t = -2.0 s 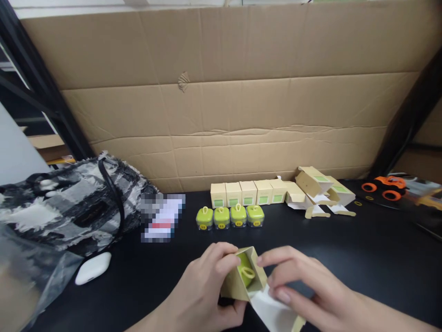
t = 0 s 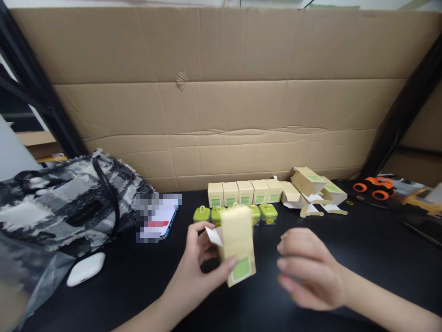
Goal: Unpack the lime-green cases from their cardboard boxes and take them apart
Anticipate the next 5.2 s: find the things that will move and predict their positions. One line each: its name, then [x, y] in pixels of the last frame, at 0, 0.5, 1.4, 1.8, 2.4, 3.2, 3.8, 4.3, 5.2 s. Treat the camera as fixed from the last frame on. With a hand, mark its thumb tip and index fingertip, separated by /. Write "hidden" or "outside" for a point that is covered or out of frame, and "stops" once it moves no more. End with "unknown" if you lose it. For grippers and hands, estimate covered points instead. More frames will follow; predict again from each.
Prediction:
tan cardboard box: [236, 247] [231, 255] [235, 257] [236, 246] [240, 252] [302, 168] [291, 176] [291, 177] [290, 180]
tan cardboard box: [274, 191] [274, 191] [274, 191] [274, 191] [274, 191] [274, 191] [274, 191] [272, 186] [238, 267]
left hand: [231, 258]/[213, 232] [231, 247]/[231, 245] [226, 239]/[236, 241] [233, 246]/[235, 231] [235, 251]/[241, 244] [234, 266]/[254, 262] [243, 294]/[260, 282] [250, 298]/[263, 289] [246, 294]/[235, 230]
right hand: [283, 277]/[274, 269] [271, 292]/[246, 278] [273, 296]/[256, 288] [270, 287]/[257, 257] [275, 298]/[254, 285] [317, 177]/[302, 166] [306, 197]/[283, 173] [266, 181]/[262, 174] [245, 282]/[235, 247]

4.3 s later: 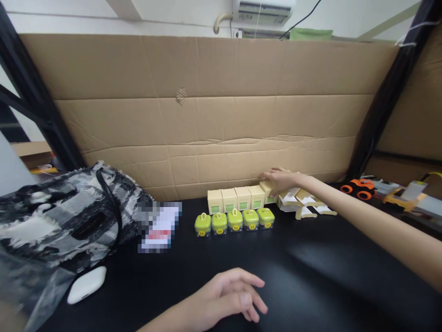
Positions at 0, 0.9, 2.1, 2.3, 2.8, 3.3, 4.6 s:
tan cardboard box: [269, 192] [243, 267] [238, 264] [235, 261] [234, 270] [255, 288] [261, 302]
lime-green case: hidden hidden hidden hidden hidden [253, 284] [201, 244]
left hand: [255, 297]/[266, 289] [251, 295]/[237, 235] [239, 284]/[237, 237] [235, 280]/[230, 233] [232, 295]/[237, 255] [250, 307]/[252, 285] outside/[239, 277]
right hand: [262, 187]/[258, 180] [249, 285]/[238, 251] [251, 273]/[242, 239] [258, 281]/[253, 245] [268, 309]/[258, 284] [259, 273]/[259, 290] [202, 233]/[203, 237]

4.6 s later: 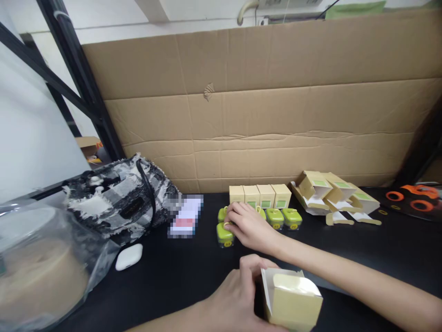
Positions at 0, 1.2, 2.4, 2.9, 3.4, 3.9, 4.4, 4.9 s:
tan cardboard box: [290, 300] [273, 254] [274, 266] [320, 208] [334, 177] [338, 175] stops
tan cardboard box: [282, 196] [282, 196] [282, 196] [282, 196] [282, 196] [283, 194] [292, 204] [277, 279]
left hand: outside/[266, 271] [259, 246]/[273, 251] [269, 257]/[258, 243] [272, 269]/[282, 269] [275, 286]/[284, 293] [283, 295]/[285, 297] [271, 274]/[264, 253] [279, 311]/[274, 253]
right hand: [226, 224]/[227, 228] [303, 276]/[281, 266] [296, 314]/[276, 308] [333, 216]/[314, 205] [350, 185]/[330, 173] [280, 188]/[277, 181] [295, 209]/[291, 190] [303, 308]/[280, 262]

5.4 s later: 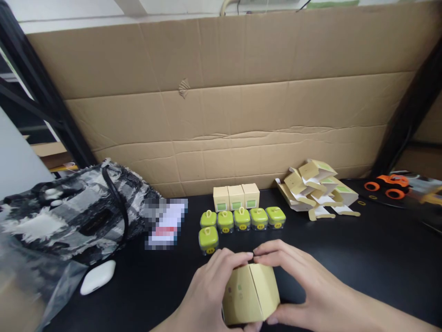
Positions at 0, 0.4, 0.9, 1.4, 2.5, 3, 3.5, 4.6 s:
tan cardboard box: [250, 293] [243, 282] [248, 282] [257, 288] [273, 324] [260, 303] [249, 281] [249, 273]
lime-green case: hidden hidden [250, 279] [264, 284] [229, 239] [226, 237] stops
left hand: [250, 319]/[253, 261] [245, 306]/[246, 257] [250, 310]/[234, 269] [259, 316]/[253, 282] outside/[257, 290] [263, 329]/[239, 264] [253, 279]/[249, 261] [244, 262]/[236, 245]
right hand: [269, 325]/[257, 268] outside/[298, 328] [278, 309]/[261, 289] [280, 288]/[274, 293] [231, 229]/[230, 233] [259, 216]/[250, 209] [288, 324]/[271, 327] [291, 321]/[272, 320]

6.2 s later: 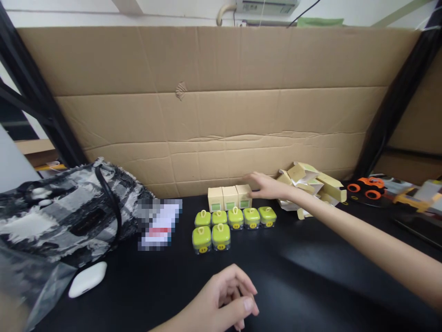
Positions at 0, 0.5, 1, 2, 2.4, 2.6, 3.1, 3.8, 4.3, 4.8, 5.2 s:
tan cardboard box: [244, 196] [254, 182] [250, 277] [240, 271] [239, 269] [241, 272] [248, 275] [258, 301] [258, 301] [256, 293] [240, 266]
lime-green case: hidden hidden hidden hidden hidden [242, 265] [249, 263] [258, 234] [243, 235] [240, 232] [240, 232]
left hand: [257, 298]/[251, 296] [241, 280]/[244, 277] [246, 305]/[246, 245] [231, 287]/[240, 251] [231, 286]/[240, 255] [237, 287]/[238, 269] [241, 287]/[237, 298] outside/[241, 277] outside/[242, 278] outside/[236, 262] [239, 270]/[246, 257]
right hand: [247, 187]/[244, 180] [252, 191]/[252, 171] [265, 298]/[246, 255] [279, 283]/[269, 276] [269, 303]/[261, 299] [270, 296]/[258, 288] [269, 273]/[265, 283] [264, 227]/[261, 227] [255, 246]/[246, 232] [263, 242]/[251, 222] [272, 310]/[270, 313]

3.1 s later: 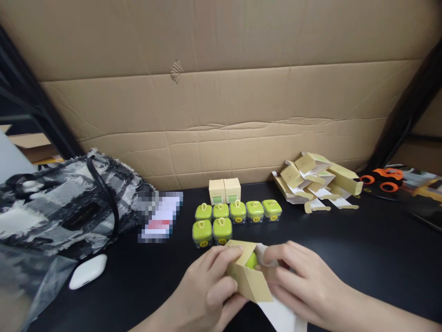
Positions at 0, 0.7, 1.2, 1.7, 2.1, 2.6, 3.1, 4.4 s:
tan cardboard box: [250, 272] [261, 300] [261, 299] [259, 292] [242, 264] [238, 257] [235, 254] [242, 249]
lime-green case: [251, 261] [262, 230] [245, 230] [242, 227] stops
left hand: [242, 286]/[238, 299] outside/[242, 278] outside/[244, 279] outside/[237, 261] [240, 272]/[249, 255] [237, 259]/[253, 259] [231, 251]/[249, 253] [239, 277]/[247, 255]
right hand: [274, 272]/[268, 282] [268, 223]/[265, 222] [258, 241]/[248, 226] [267, 237]/[255, 217] [277, 315]/[275, 318] [280, 284]/[263, 283] [292, 301]/[261, 281] [256, 284]/[252, 268]

